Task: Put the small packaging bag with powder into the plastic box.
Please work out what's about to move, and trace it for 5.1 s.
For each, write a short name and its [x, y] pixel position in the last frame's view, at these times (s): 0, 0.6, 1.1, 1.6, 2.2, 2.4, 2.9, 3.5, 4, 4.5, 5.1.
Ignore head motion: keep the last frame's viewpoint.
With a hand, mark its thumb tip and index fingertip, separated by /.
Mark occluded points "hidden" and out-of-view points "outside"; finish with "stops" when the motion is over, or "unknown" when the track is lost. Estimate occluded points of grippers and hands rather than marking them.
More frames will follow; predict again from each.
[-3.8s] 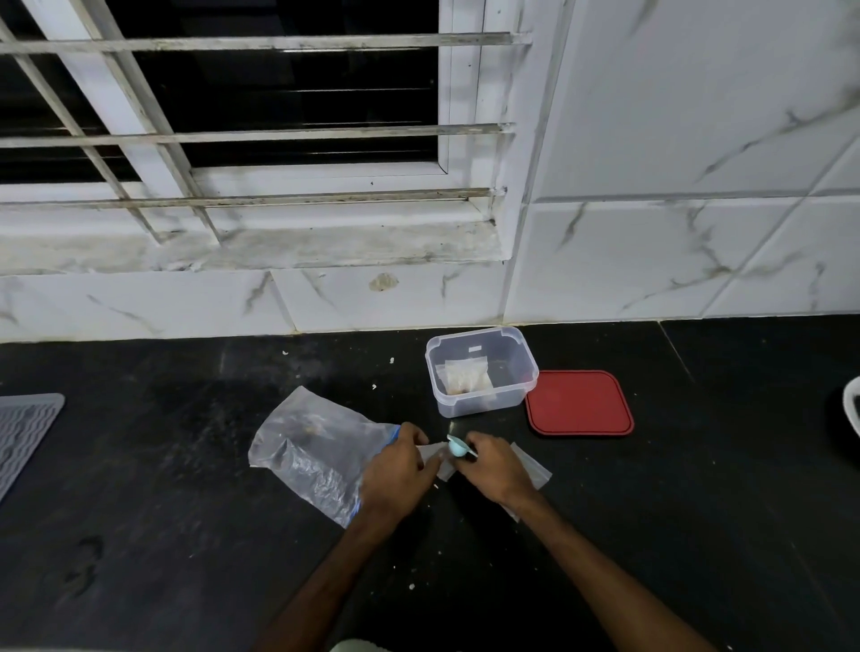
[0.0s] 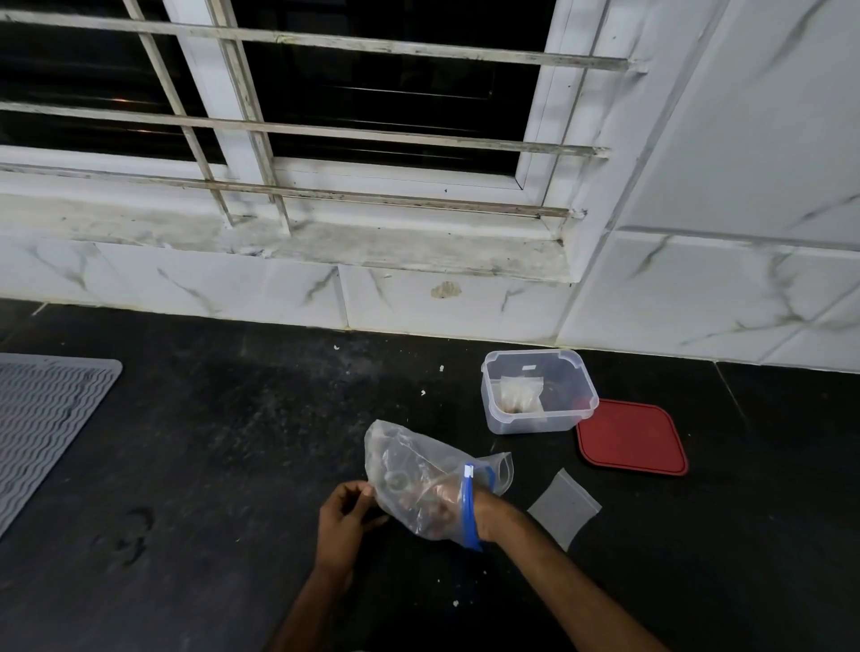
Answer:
large clear zip bag with blue seal: [423, 484] [374, 467] [392, 465] [369, 456] [387, 464] [385, 467] [358, 448] [359, 479] [345, 475] stops
teal measuring scoop: [402, 481] [417, 464] [426, 463] [435, 462] [419, 454] [421, 461] [449, 462] [529, 476] [512, 465] [490, 462] [483, 451]
small clear packaging bag: [496, 472] [496, 472] [496, 472] [496, 472] [496, 472] [496, 472] [496, 472] [496, 472] [498, 460] [483, 448] [480, 449]
left hand: [368, 493]/[375, 492] [338, 491]/[345, 481] [368, 491]/[377, 480] [345, 480]/[350, 467] [375, 493]/[386, 482] [370, 495]/[382, 485] [341, 478]/[351, 466] [310, 427]/[300, 423] [501, 467]/[487, 481] [482, 464]/[476, 471] [473, 456]/[478, 470]
right hand: [441, 499]/[437, 503] [425, 469]/[419, 485] [416, 466]/[414, 469] [446, 470]/[433, 479] [430, 468]/[425, 442] [426, 469]/[420, 476] [461, 468]/[442, 480] [538, 486]/[523, 493] [507, 476]/[510, 498] [493, 473]/[495, 483] [506, 479]/[495, 450]

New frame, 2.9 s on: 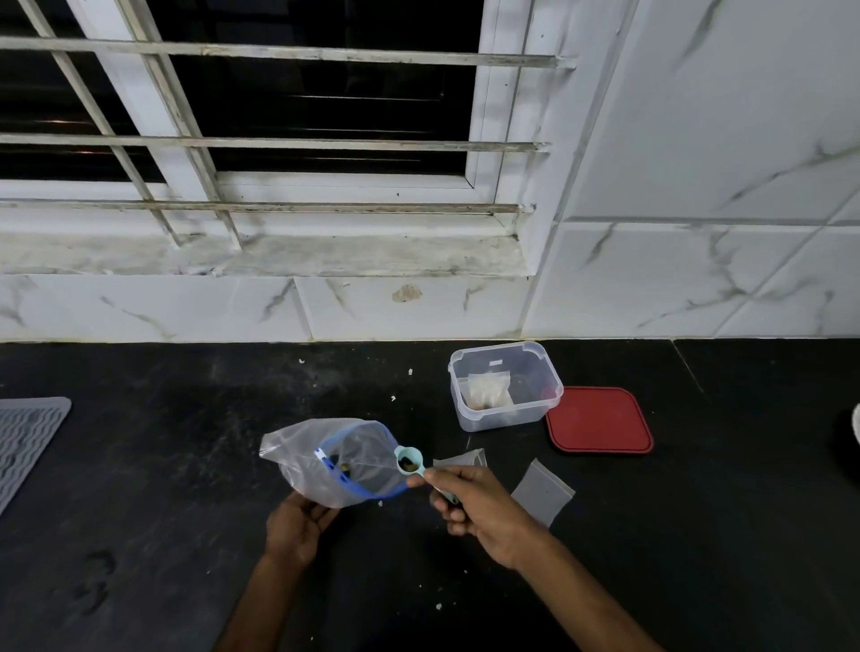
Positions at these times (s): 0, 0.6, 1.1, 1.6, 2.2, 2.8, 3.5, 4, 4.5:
large clear zip bag with blue seal: [331, 461] [329, 493] [314, 491] [314, 491] [314, 491] [314, 491] [314, 491] [314, 491] [323, 484]
teal measuring scoop: [415, 467] [498, 471] [482, 462] [460, 461] [453, 451] [458, 452] [464, 462] [477, 448] [429, 495]
small clear packaging bag: [464, 460] [464, 460] [467, 458] [451, 448] [447, 450] [452, 460] [461, 470] [461, 466] [486, 467]
left hand: [311, 495]/[321, 481] [268, 447]/[257, 444] [472, 464]/[459, 480] [454, 464]/[449, 471] [443, 457]/[449, 470] [444, 463]/[451, 474] [454, 469]/[459, 480] [458, 466]/[460, 479] [340, 523]/[316, 485]
right hand: [427, 471]/[410, 485] [507, 479]/[494, 488] [478, 473]/[482, 494] [464, 471]/[467, 481] [477, 476]/[465, 449] [473, 483]/[464, 453] [487, 497]/[474, 467] [483, 457]/[478, 455] [440, 504]/[434, 506]

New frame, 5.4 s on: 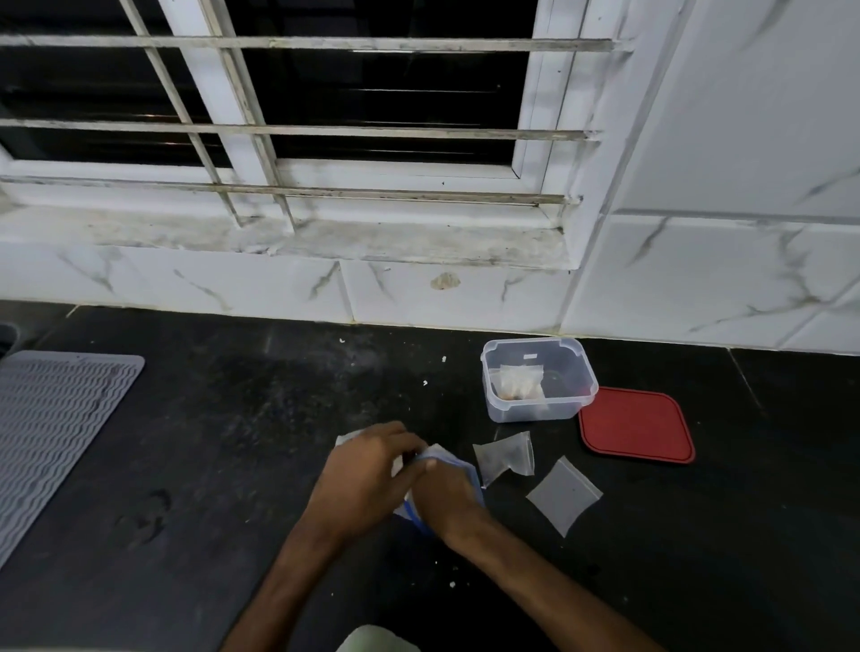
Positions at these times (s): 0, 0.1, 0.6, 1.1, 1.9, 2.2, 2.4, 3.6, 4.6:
large clear zip bag with blue seal: [403, 477] [417, 494] [437, 481] [421, 469] [419, 458] [397, 452] [396, 455] [401, 449] [363, 426]
teal measuring scoop: [419, 474] [416, 474] [404, 474] [405, 471] [392, 457] [388, 452] [398, 444] [439, 425] [495, 438]
left hand: [432, 459]/[435, 455] [415, 433]/[426, 429] [402, 501]/[406, 496] [380, 483]/[384, 474] [373, 459]/[373, 444] [351, 456]/[365, 445] [358, 471]/[376, 461] [372, 476]/[388, 466] [317, 432]/[331, 428]
right hand: [415, 472]/[417, 469] [427, 478]/[425, 475] [449, 450]/[460, 440] [542, 446]/[564, 435] [433, 399]/[505, 514] [414, 459]/[412, 465] [417, 453]/[414, 458] [430, 436]/[433, 424] [506, 447]/[495, 450]

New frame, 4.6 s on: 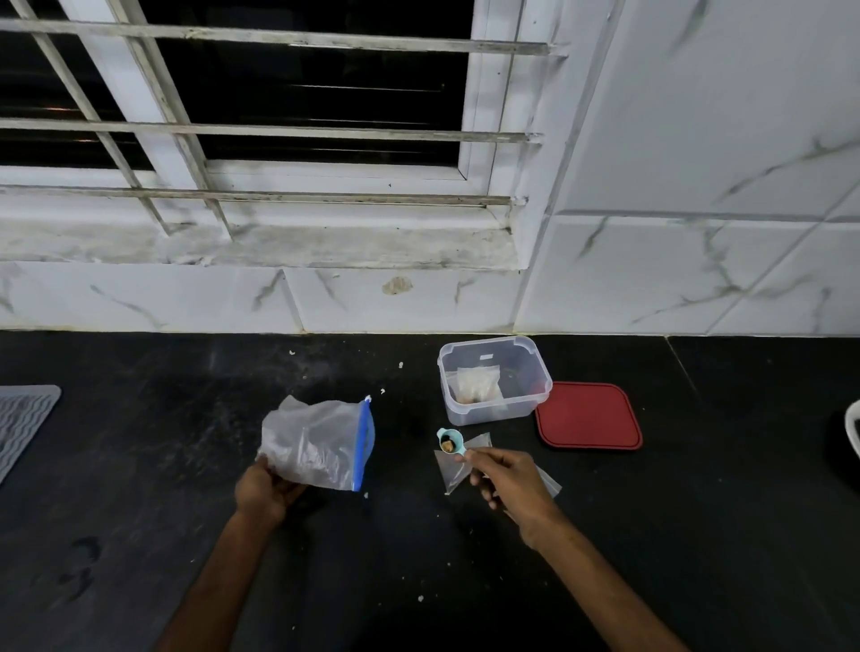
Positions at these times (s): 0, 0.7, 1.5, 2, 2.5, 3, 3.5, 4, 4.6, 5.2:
teal measuring scoop: [456, 446] [524, 444] [484, 448] [485, 462] [482, 463] [471, 445] [466, 443] [479, 440] [471, 434] [458, 429]
small clear packaging bag: [457, 465] [502, 441] [497, 465] [503, 482] [497, 475] [488, 470] [479, 471] [472, 461] [461, 476] [454, 501]
left hand: [268, 454]/[284, 448] [507, 444]/[468, 437] [479, 457]/[471, 461] [476, 466]/[479, 472] [476, 466]/[476, 468] [459, 458]/[465, 456] [454, 455]/[458, 453] [445, 448]/[448, 446] [435, 443]/[434, 442] [465, 483]/[451, 446]
right hand: [466, 454]/[456, 458] [540, 454]/[530, 454] [503, 455]/[494, 466] [506, 468]/[496, 470] [495, 475]/[494, 480] [493, 484]/[483, 448] [479, 476]/[478, 457] [496, 455]/[491, 448] [482, 453]/[476, 444] [469, 444]/[465, 438]

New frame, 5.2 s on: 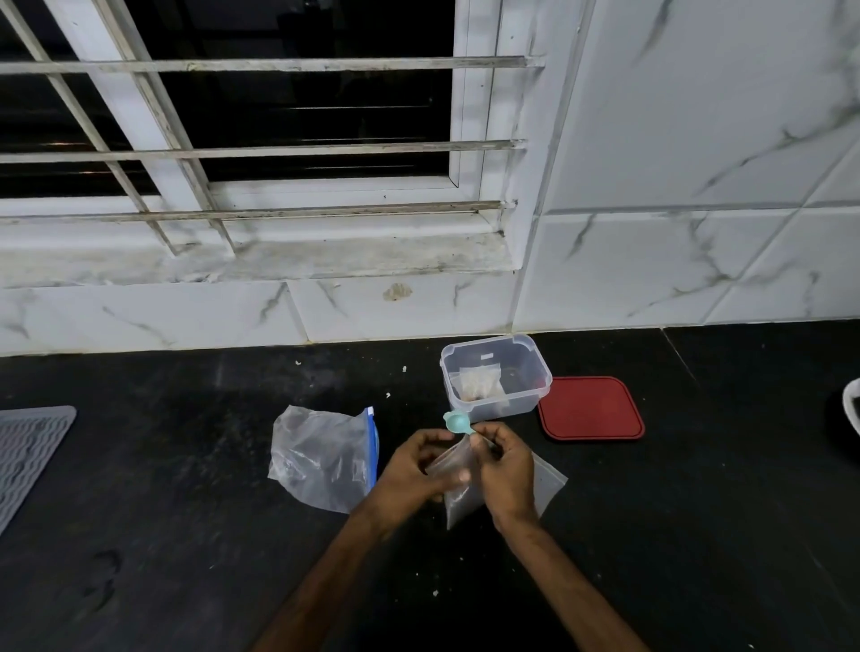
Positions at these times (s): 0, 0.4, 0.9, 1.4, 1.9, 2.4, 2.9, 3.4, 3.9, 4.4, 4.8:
teal measuring scoop: [462, 426] [499, 461] hidden hidden hidden [508, 479] stops
small clear packaging bag: [460, 481] [429, 457] [446, 449] [458, 453] [464, 442] [479, 432] [440, 415] [459, 413] [441, 410] [440, 386] [442, 376]
small filled packaging bag: [478, 382] [478, 382] [478, 382] [478, 382] [478, 382] [478, 382] [481, 382] [516, 370] [500, 370] [481, 381] hidden
left hand: [471, 473]/[456, 440] [420, 446]/[424, 441] [434, 439]/[434, 436] [441, 439]/[440, 439] [459, 444]/[458, 428] [477, 417]/[483, 420] [435, 404]/[444, 420] [451, 405]/[461, 417] [434, 399]/[443, 414] [432, 376]/[438, 378] [424, 359]/[440, 378]
right hand: [473, 438]/[469, 431] [509, 470]/[504, 468] [490, 447]/[495, 436] [474, 435]/[472, 435] [466, 428]/[464, 428] [472, 407]/[471, 408] [486, 374]/[491, 369] [523, 357]/[517, 359] [515, 356]/[510, 350] [487, 398]/[491, 395] [451, 339]/[442, 357]

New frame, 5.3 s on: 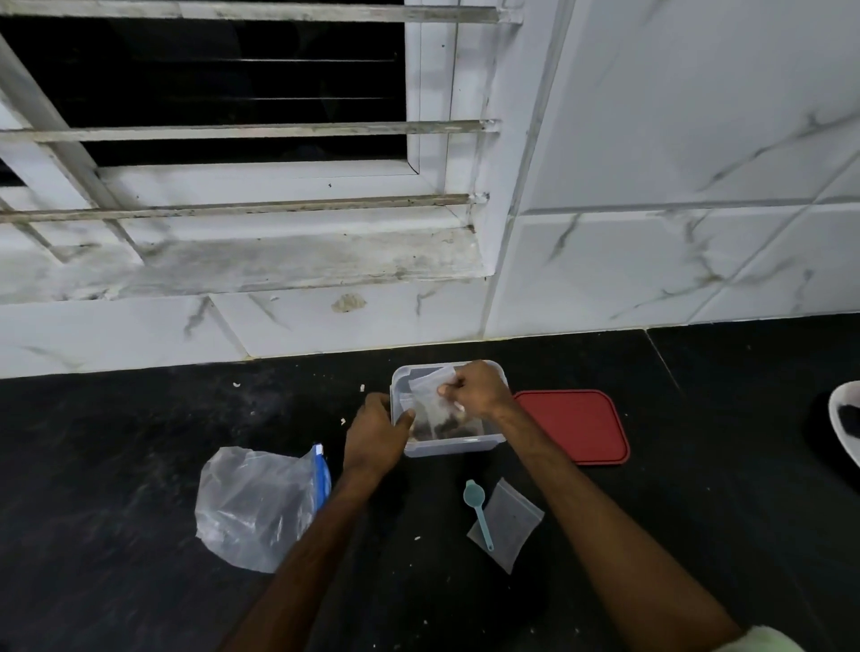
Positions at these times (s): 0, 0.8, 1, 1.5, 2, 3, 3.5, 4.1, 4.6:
large clear zip bag with blue seal: [261, 507] [267, 499] [272, 508] [274, 505] [304, 498] [260, 488] [257, 491] [290, 479] [337, 484]
teal measuring scoop: [478, 509] [480, 506] [465, 492] [357, 504] [367, 464] [306, 417] [306, 425] hidden hidden
small clear packaging bag: [437, 401] [427, 426] stops
left hand: [412, 412]/[392, 403] [330, 519]/[265, 490] [288, 556]/[242, 526] [206, 539]/[173, 537] [220, 541]/[218, 528] [243, 511]/[260, 490] [250, 508]/[239, 506] [243, 473]/[252, 483] [234, 510]/[263, 490]
right hand: [440, 389]/[448, 397] [463, 493]/[485, 506] [455, 514]/[474, 508] [334, 535]/[336, 531] [341, 493]/[344, 499] [258, 477]/[243, 465] [262, 493]/[258, 485] [328, 547]/[318, 517] [344, 533]/[341, 488]

